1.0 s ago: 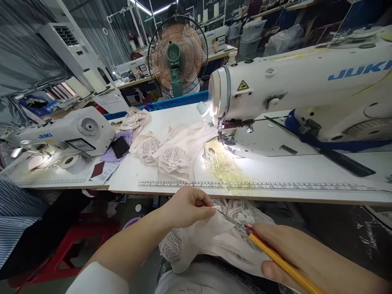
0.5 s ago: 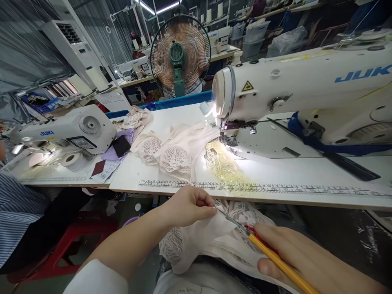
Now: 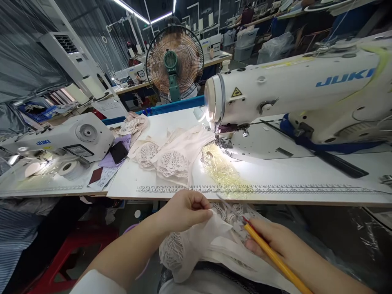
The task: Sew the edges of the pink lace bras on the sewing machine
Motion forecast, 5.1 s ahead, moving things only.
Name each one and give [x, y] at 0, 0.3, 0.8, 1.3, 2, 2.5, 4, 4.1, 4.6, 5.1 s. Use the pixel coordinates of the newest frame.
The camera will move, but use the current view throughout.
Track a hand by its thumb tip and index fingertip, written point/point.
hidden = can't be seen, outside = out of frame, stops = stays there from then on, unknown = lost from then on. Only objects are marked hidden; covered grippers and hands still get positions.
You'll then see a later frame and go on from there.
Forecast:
red and orange scissors: [251, 231] [246, 218] [238, 218] [248, 225] [249, 224] [232, 217] [226, 190] [222, 188] [213, 194] [215, 214]
pink lace bra: [199, 241] [196, 239] [197, 241] [194, 237] [195, 234] [194, 249] [197, 211] [196, 212] [191, 214] [194, 210]
left hand: [214, 216]/[210, 217] [210, 212]/[201, 210] [211, 211]/[200, 211] [212, 210]/[201, 209] [210, 208]/[200, 209] [222, 229]/[216, 229] [193, 198]/[197, 196] [191, 199]/[198, 198] [190, 205]/[196, 202] [191, 206]/[196, 196]
right hand: [240, 238]/[260, 248] [220, 221]/[228, 218] [220, 228]/[230, 221] [238, 246]/[250, 224] [239, 234]/[261, 231] [218, 225]/[227, 225] [224, 190]/[231, 193] [221, 190]/[228, 193] [218, 188]/[219, 198] [223, 201]/[214, 202]

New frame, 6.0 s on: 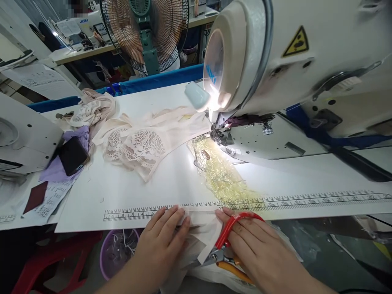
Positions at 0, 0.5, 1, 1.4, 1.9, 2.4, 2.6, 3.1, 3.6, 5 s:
red and orange scissors: [224, 252] [225, 251] [224, 252] [225, 253] [221, 251] [215, 235] [214, 214] [218, 213] hidden [288, 142]
pink lace bra: [196, 241] [196, 242] [195, 241] [196, 240] [195, 237] [182, 254] [182, 249] [107, 274] [52, 172] [52, 172]
left hand: [183, 236]/[191, 221] [184, 238]/[191, 221] [183, 240]/[190, 224] [183, 238]/[190, 223] [179, 234]/[190, 220] [178, 261]/[182, 238] [200, 282]/[173, 243] outside/[76, 277] [93, 213]/[97, 198] [120, 209]/[116, 178]
right hand: [234, 236]/[216, 223] [238, 241]/[216, 226] [235, 245]/[217, 232] [236, 241]/[216, 226] [231, 236]/[214, 221] [231, 229]/[225, 236] [216, 221]/[217, 230] [233, 231]/[227, 232] unknown

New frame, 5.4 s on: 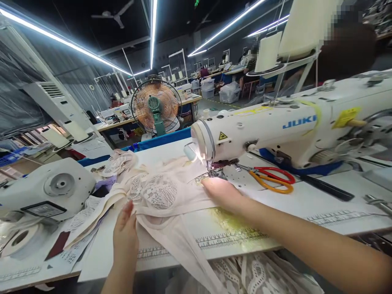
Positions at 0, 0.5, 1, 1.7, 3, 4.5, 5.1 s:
pink lace bra: [164, 200] [164, 198] [165, 195] [166, 194] [166, 192] stops
left hand: [134, 211]/[130, 201] [208, 184]/[205, 174] [214, 196]/[216, 190] [224, 201]/[216, 190] [220, 196]/[216, 186] [203, 192]/[207, 195] [200, 187]/[203, 189]
right hand: [211, 192]/[206, 194] [217, 213]/[206, 204] [213, 220]/[206, 202] [228, 234]/[221, 212] [226, 231]/[220, 210] [223, 222]/[217, 206] [224, 220]/[217, 206]

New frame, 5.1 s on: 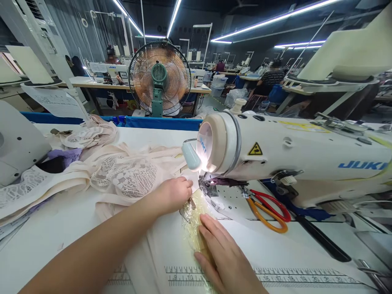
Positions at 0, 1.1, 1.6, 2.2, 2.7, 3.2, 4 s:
pink lace bra: [141, 186] [144, 266] [150, 223] [146, 206] [143, 201] [144, 197] [142, 192]
left hand: [184, 193]/[186, 197] [131, 194]/[134, 200] [192, 183]/[188, 181] [196, 211]/[199, 201] [200, 204]/[198, 193] [199, 205]/[197, 197] [199, 196]/[194, 195]
right hand: [203, 251]/[199, 229] [224, 250]/[228, 263] [190, 226]/[186, 216] [195, 234]/[187, 219] [208, 241]/[203, 220] [207, 241]/[204, 220] [208, 240]/[205, 216]

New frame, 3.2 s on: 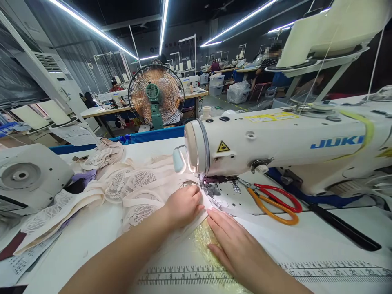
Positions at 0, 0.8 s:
left hand: [202, 206]/[200, 199] [200, 197]/[196, 198]

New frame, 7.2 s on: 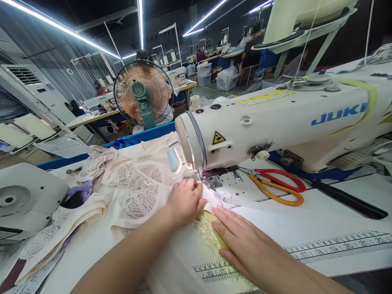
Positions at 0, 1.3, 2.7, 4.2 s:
pink lace bra: [147, 208] [150, 202] [151, 199] [154, 223]
left hand: [205, 200]/[202, 185] [205, 207]/[212, 201] [195, 200]/[206, 197] [136, 227]/[146, 209]
right hand: [222, 242]/[212, 225] [217, 243]/[207, 227] [216, 243]/[206, 228] [227, 285]/[211, 293]

